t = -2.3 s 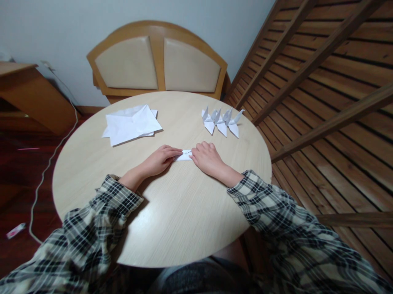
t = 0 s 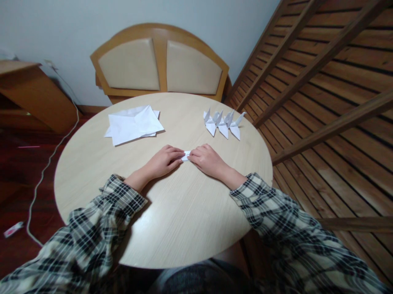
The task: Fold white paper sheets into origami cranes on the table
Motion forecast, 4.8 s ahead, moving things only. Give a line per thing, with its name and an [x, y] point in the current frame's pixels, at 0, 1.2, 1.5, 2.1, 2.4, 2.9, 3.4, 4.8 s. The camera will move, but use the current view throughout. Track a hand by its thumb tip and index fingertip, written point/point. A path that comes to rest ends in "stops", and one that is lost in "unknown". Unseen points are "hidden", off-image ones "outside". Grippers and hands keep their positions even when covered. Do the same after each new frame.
partly folded white paper crane: [187, 156] [185, 157] [186, 157] [187, 155] [187, 155] [190, 155] [187, 150] [178, 157]
left hand: [181, 161]/[187, 157] [183, 151]/[182, 154] [181, 152]/[183, 153] [178, 151]/[183, 152] [174, 151]/[179, 152] [187, 162]/[189, 157] [176, 153]/[182, 151] [183, 157]/[185, 157]
right hand: [190, 160]/[188, 160] [187, 150]/[187, 153] [187, 150]/[188, 151] [194, 148]/[196, 148] [196, 148]/[198, 147] [198, 146]/[198, 147] [206, 135]/[203, 134] [186, 158]/[183, 155]

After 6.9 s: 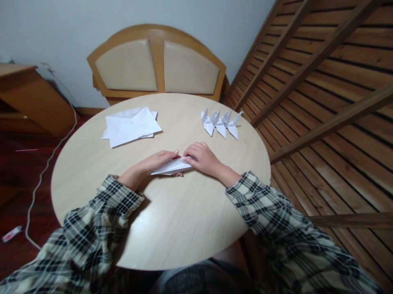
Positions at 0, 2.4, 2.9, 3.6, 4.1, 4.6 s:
partly folded white paper crane: [177, 165] [186, 144] [186, 145] [184, 147] [180, 146] [179, 145]
left hand: [181, 154]/[182, 164] [185, 144]/[181, 146] [185, 144]/[179, 143] [187, 144]/[186, 151] [184, 140]/[182, 151] [181, 138]/[181, 151]

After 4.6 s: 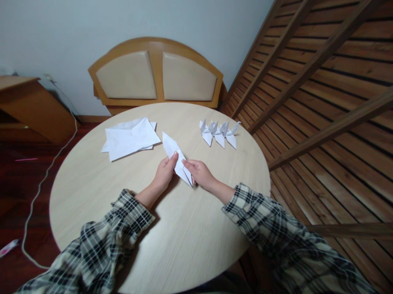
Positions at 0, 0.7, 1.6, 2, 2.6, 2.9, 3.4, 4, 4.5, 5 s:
partly folded white paper crane: [178, 159] [181, 156] [182, 155] [186, 158] [187, 158] [186, 160] stops
left hand: [179, 153]/[180, 165] [185, 157]/[181, 171] [187, 163]/[187, 161] [189, 168]/[187, 160] [191, 167]/[190, 162] [188, 165]/[190, 167] [185, 163]/[186, 166] [185, 163]/[187, 166] [182, 162]/[185, 165] [183, 163]/[186, 164]
right hand: [181, 161]/[184, 173] [186, 157]/[187, 170] [189, 158]/[188, 153] [189, 156]/[191, 152] [189, 156]/[190, 152] [188, 156]/[188, 152] [184, 161]/[183, 155] [183, 163]/[182, 158] stops

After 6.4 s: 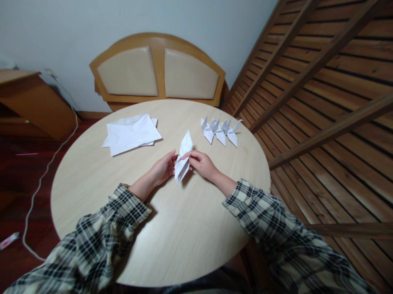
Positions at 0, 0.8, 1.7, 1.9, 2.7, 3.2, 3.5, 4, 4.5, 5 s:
left hand: [179, 153]/[183, 160] [185, 163]/[188, 161] [186, 162]/[186, 161] [187, 162]/[185, 161] [186, 158]/[187, 162] [186, 159]/[185, 162] [183, 155]/[179, 166] stops
right hand: [188, 160]/[182, 161] [187, 160]/[183, 155] [187, 151]/[190, 161] [186, 152]/[189, 162] [184, 156]/[189, 165] [183, 157]/[191, 166] [186, 154]/[191, 164] [186, 154]/[191, 164] [184, 156]/[189, 166] [186, 153]/[191, 163]

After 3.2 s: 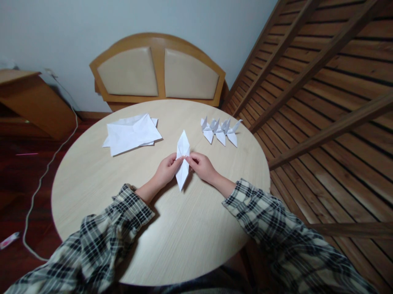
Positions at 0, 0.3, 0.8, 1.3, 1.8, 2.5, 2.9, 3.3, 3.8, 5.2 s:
partly folded white paper crane: [183, 159] [184, 158] [184, 157] [183, 157] [185, 153] [184, 149] [184, 149] [187, 150] [189, 147] [183, 160]
left hand: [186, 159]/[185, 162] [183, 155]/[179, 165] [184, 155]/[179, 167] [181, 154]/[180, 164] [183, 156]/[181, 167] [183, 156]/[179, 168] [186, 160]/[184, 166] [188, 162]/[186, 167] [187, 160]/[184, 164] [182, 156]/[182, 162]
right hand: [183, 157]/[191, 166] [186, 154]/[191, 163] [186, 154]/[191, 164] [184, 156]/[189, 166] [186, 153]/[191, 162] [187, 152]/[190, 162] [186, 153]/[190, 163] [189, 151]/[191, 159] [190, 149]/[194, 154] [189, 159]/[183, 157]

